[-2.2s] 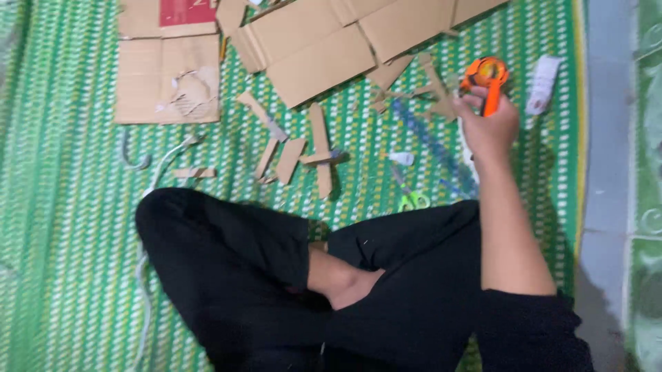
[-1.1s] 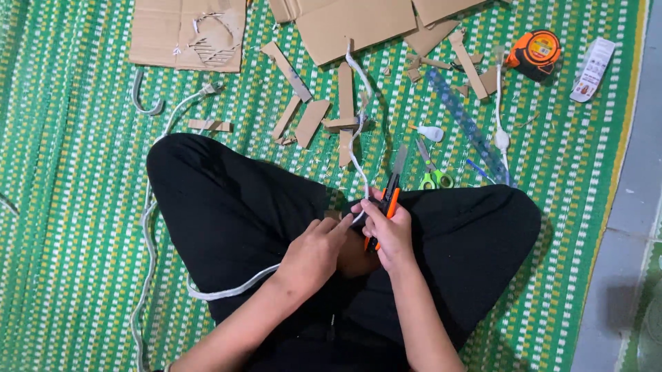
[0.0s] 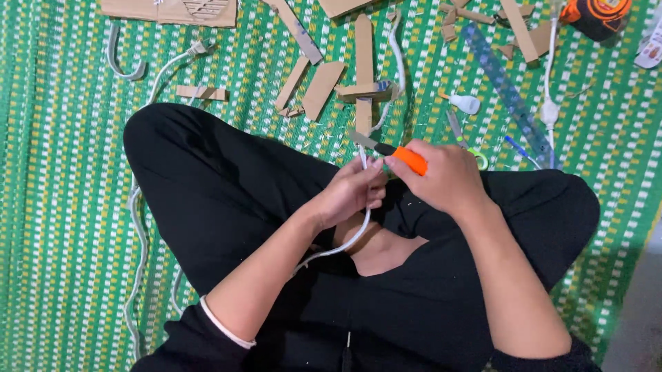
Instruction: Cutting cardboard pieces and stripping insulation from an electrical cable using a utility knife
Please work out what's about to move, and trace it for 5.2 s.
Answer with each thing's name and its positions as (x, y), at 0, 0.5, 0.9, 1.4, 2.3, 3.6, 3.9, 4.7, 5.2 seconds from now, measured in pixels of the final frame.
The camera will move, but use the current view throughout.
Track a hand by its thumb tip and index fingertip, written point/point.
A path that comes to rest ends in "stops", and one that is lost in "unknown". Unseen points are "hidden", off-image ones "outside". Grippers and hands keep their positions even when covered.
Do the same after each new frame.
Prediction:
orange and black utility knife: (410, 159) (406, 165) (403, 160) (407, 163) (407, 163) (407, 164) (404, 159) (464, 109) (453, 109)
white electrical cable: (362, 227) (353, 231) (349, 230) (350, 231) (352, 229) (347, 231) (347, 229) (349, 239) (363, 223)
left hand: (377, 157)/(374, 165) (377, 152)/(382, 174) (375, 147)/(379, 170) (377, 149)/(371, 170) (378, 149)/(370, 168) (377, 150)/(366, 172) (378, 147)/(362, 172) (393, 165)/(381, 189) (410, 158)/(401, 157)
right hand: (392, 162)/(408, 159) (385, 170)/(416, 167) (389, 165)/(418, 160) (389, 168)/(421, 164) (389, 166)/(422, 163) (389, 170)/(421, 161) (392, 164)/(420, 152) (430, 107)/(446, 106) (420, 118)/(443, 102)

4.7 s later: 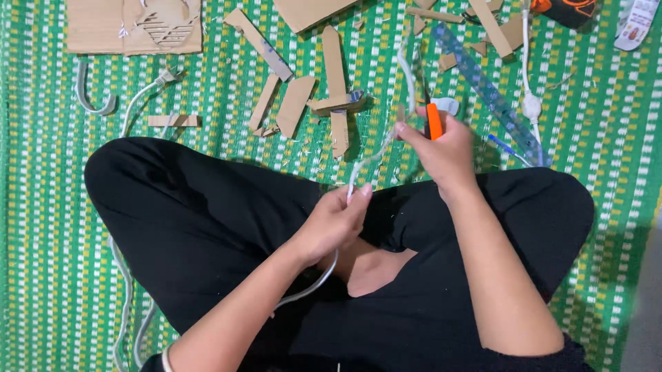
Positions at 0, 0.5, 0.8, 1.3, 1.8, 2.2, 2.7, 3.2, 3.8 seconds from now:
orange and black utility knife: (433, 119) (423, 119) (387, 168) (386, 171) (384, 167) (383, 165) (385, 164) (385, 164) (387, 159)
white electrical cable: (333, 263) (347, 244) (342, 238) (343, 241) (339, 241) (342, 240) stops
left hand: (366, 185)/(356, 212) (381, 177)/(376, 174) (376, 161)/(358, 175) (366, 166)/(362, 177) (369, 158)/(356, 199) (360, 156)/(356, 182) (363, 154)/(350, 175) (363, 153)/(348, 173) (364, 148)/(343, 176)
right hand: (398, 121)/(416, 116) (390, 132)/(412, 112) (389, 177)/(394, 171) (389, 178)/(402, 175) (385, 165)/(402, 167) (387, 161)/(401, 168) (390, 165)/(403, 168) (392, 165)/(403, 167) (394, 161)/(407, 160)

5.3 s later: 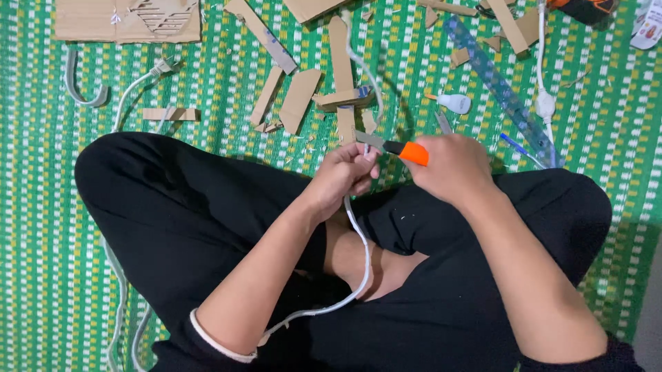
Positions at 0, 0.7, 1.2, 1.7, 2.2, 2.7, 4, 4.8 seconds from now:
left hand: (372, 151)/(375, 155) (382, 153)/(380, 155) (383, 145)/(368, 157) (383, 145)/(367, 163) (385, 144)/(367, 159) (387, 145)/(365, 162) (385, 139)/(364, 157) (392, 142)/(358, 153)
right hand: (412, 159)/(431, 171) (419, 163)/(436, 170) (415, 145)/(431, 160) (420, 139)/(429, 155) (416, 142)/(431, 157) (415, 148)/(429, 159) (407, 155)/(420, 161) (412, 155)/(428, 165)

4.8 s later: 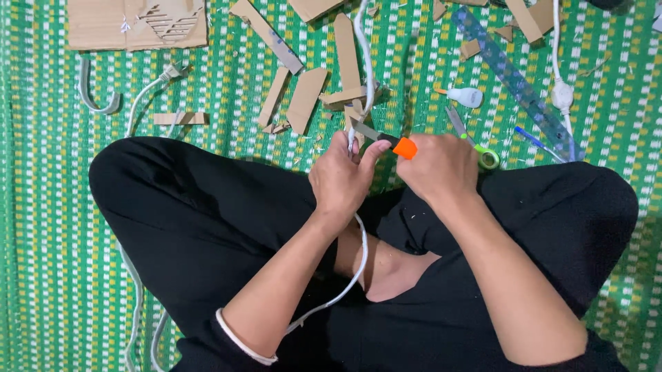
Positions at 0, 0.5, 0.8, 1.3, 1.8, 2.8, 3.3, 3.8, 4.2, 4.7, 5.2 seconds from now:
orange and black utility knife: (405, 149) (410, 142) (410, 143) (406, 150) (442, 142) (419, 159) (416, 154) (406, 153) (405, 151) (407, 157) (410, 156)
left hand: (387, 144)/(354, 156) (382, 138)/(352, 155) (355, 132)/(356, 149) (352, 138)/(365, 134) (358, 141)/(377, 140) (392, 158)/(385, 157) (390, 149)/(377, 157) (381, 149)/(370, 160) (382, 147)/(370, 163) (385, 150)/(372, 160) (387, 153)/(372, 158)
right hand: (408, 156)/(424, 165) (415, 149)/(427, 162) (411, 148)/(423, 161) (407, 158)/(421, 164) (435, 145)/(449, 155) (424, 166)/(439, 175) (421, 158)/(436, 167) (420, 160)/(428, 163) (421, 161)/(428, 161) (416, 165)/(425, 165) (417, 163)/(430, 168)

